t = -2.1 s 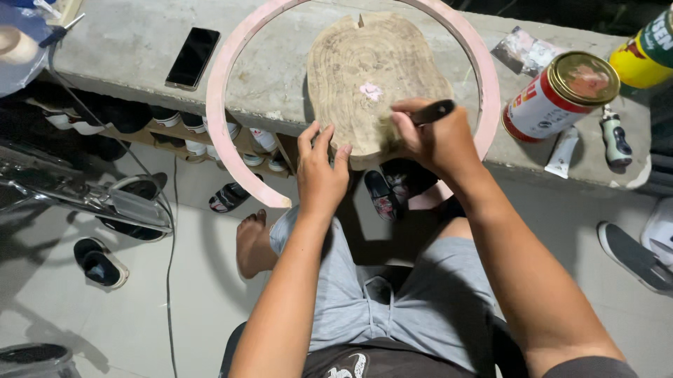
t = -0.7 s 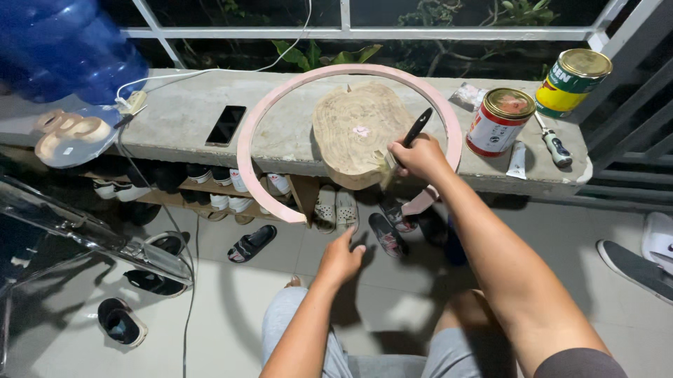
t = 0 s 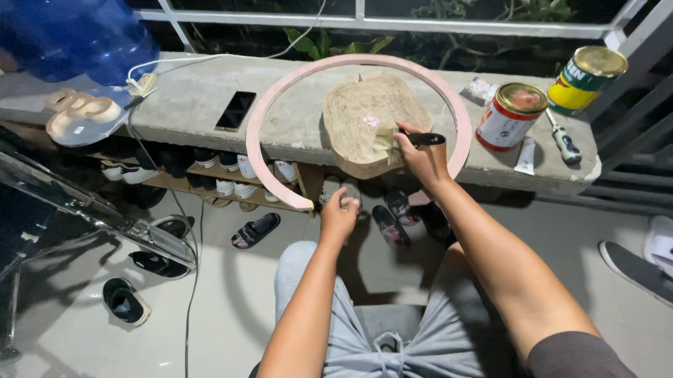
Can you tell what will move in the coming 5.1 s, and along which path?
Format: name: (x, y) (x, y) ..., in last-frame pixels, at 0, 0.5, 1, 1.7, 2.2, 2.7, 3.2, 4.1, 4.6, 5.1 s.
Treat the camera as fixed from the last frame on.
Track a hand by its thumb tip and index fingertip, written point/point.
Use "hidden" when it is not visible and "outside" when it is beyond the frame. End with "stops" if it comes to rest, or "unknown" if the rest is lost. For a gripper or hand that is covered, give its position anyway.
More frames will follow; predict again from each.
black-handled paintbrush: (410, 138) (429, 126) (398, 138) (391, 153) (389, 142) (381, 147) (384, 126) (375, 124) (362, 130) (373, 130)
notched round wood slab: (374, 121) (369, 119) (372, 115) (367, 117) (363, 113) (361, 114) (360, 112) (364, 113) stops
left hand: (355, 202)/(345, 189) (342, 172)/(352, 175) (352, 162)/(356, 169) (355, 163)/(355, 172) (349, 154)/(345, 167) (348, 157)/(348, 169) (349, 155)/(349, 168) stops
right hand: (394, 134)/(397, 120) (411, 118)/(411, 104) (386, 133)/(385, 124) (377, 143)/(377, 138) (375, 140)/(373, 130) (364, 149)/(365, 144) (370, 133)/(369, 131) (362, 136)/(365, 134) (359, 139)/(366, 140) (364, 142)/(365, 145)

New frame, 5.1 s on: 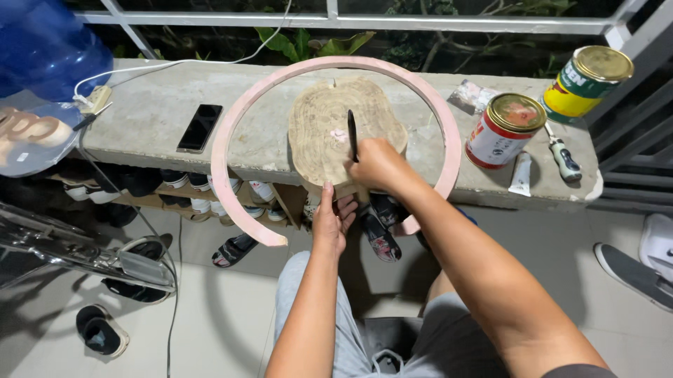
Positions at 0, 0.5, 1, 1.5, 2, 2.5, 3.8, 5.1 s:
black-handled paintbrush: (355, 153) (365, 158) (406, 135) (386, 144) (377, 140) (361, 153) (359, 173) (422, 109)
left hand: (328, 182)/(338, 190) (327, 176)/(330, 186) (297, 185)/(308, 175) (318, 168)/(317, 174) (338, 172)/(326, 182) (339, 169)/(325, 179) (326, 165)/(326, 175) (326, 172)/(325, 181)
right hand: (345, 169)/(348, 169) (358, 173)/(354, 173) (382, 143)/(377, 141) (366, 154)/(365, 146) (360, 148)/(360, 138) (349, 156)/(340, 144) (348, 178)/(342, 170) (409, 112)/(410, 104)

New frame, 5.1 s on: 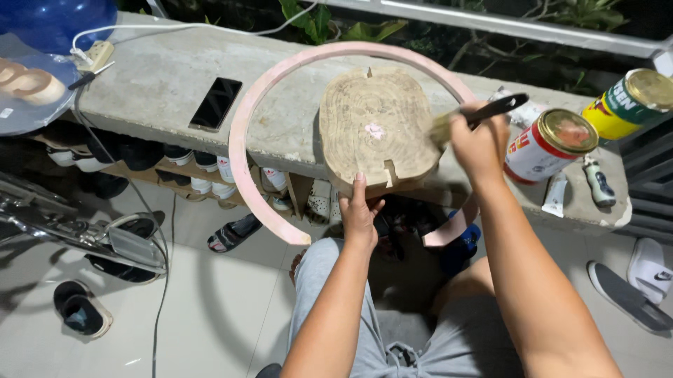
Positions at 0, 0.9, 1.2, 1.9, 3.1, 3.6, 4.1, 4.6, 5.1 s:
black-handled paintbrush: (473, 117) (416, 145) (411, 163) (420, 169) (477, 161) (445, 184) (445, 189) (447, 189) (405, 180)
notched round wood slab: (379, 128) (383, 130) (385, 130) (386, 130) (396, 131) (391, 132) (394, 129) (398, 128) (390, 129)
left hand: (361, 171)/(353, 179) (347, 168)/(344, 176) (349, 166)/(343, 175) (348, 166)/(345, 174) (364, 187)/(354, 173) (379, 193)/(380, 179) (375, 196)/(379, 180) (372, 186)/(382, 175) (364, 200)/(372, 154)
right hand: (458, 118)/(460, 110) (396, 151)/(395, 135) (387, 177)/(386, 163) (395, 182)/(391, 175) (456, 146)/(450, 132) (424, 177)/(420, 164) (423, 184)/(427, 163) (426, 179)/(436, 157) (393, 185)/(387, 172)

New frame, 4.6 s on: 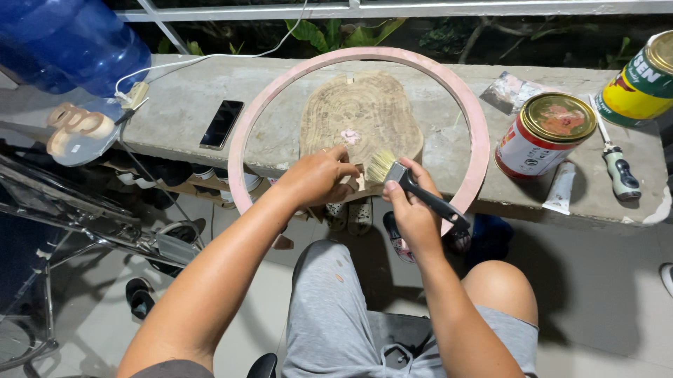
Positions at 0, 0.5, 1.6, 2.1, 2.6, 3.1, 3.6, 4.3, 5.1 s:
black-handled paintbrush: (415, 189) (382, 182) (397, 167) (392, 185) (444, 156) (428, 149) (434, 109) (417, 103) (434, 163)
notched round wood slab: (361, 132) (359, 133) (353, 136) (353, 135) (355, 135) (352, 133) (353, 155) (339, 131) (360, 120)
left hand: (345, 189)/(355, 178) (345, 204)/(347, 158) (348, 205)/(341, 160) (349, 214)/(343, 167) (333, 196)/(312, 196) (337, 168)/(338, 184) (364, 193)/(339, 204) (330, 178)/(292, 175) (325, 150)/(313, 144)
right hand: (392, 180)/(403, 157) (369, 188)/(366, 174) (373, 171)/(371, 154) (368, 191)/(365, 178) (421, 146)/(411, 158) (417, 144)/(421, 142) (422, 108)/(425, 105) (398, 101)/(400, 90) (413, 164)/(412, 161)

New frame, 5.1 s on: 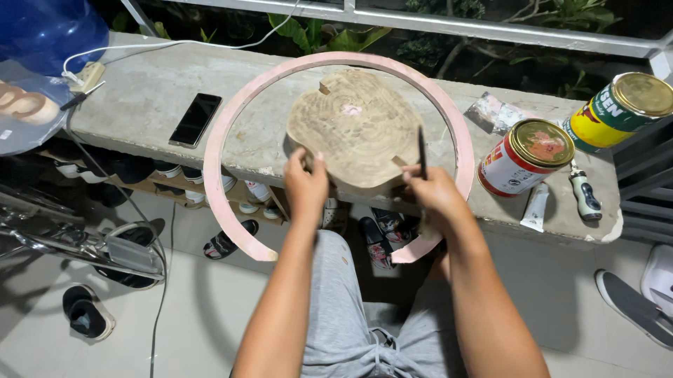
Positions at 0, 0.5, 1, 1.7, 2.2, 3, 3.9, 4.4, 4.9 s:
black-handled paintbrush: (424, 176) (438, 147) (397, 148) (438, 127) (421, 132) (427, 129) (424, 135) (415, 132) (427, 127)
notched round wood slab: (354, 128) (335, 123) (333, 126) (357, 118) stops
left hand: (317, 157)/(302, 149) (326, 154)/(289, 135) (353, 185)/(297, 162) (375, 188)/(346, 161) (372, 189)/(348, 162) (371, 188)/(347, 163) (383, 183)/(366, 152) stops
right hand: (404, 176)/(401, 172) (433, 120)/(401, 131) (376, 154)/(378, 134) (416, 134)/(415, 116) (412, 152)/(429, 146) (416, 146)/(421, 143) (411, 148)/(412, 141) (405, 142)/(419, 140) (408, 137)/(409, 131)

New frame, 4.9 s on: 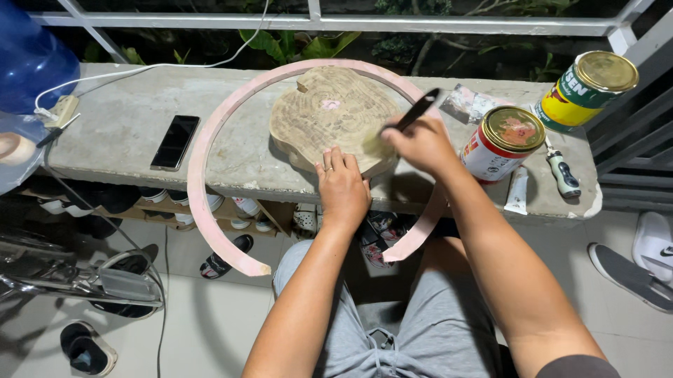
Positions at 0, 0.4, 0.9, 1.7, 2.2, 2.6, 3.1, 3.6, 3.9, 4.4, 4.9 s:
black-handled paintbrush: (401, 125) (408, 136) (397, 147) (407, 146) (406, 143) (400, 137) (420, 137) (432, 139) (409, 147) (398, 155) (438, 144)
right hand: (383, 136)/(384, 130) (392, 149)/(391, 136) (383, 151)/(385, 138) (390, 141)/(389, 127) (396, 154)/(394, 144) (386, 142)/(383, 129) (400, 136)/(394, 124) (412, 153)/(408, 143) (395, 156)/(393, 141) (383, 158)/(382, 143) (421, 156)/(419, 146)

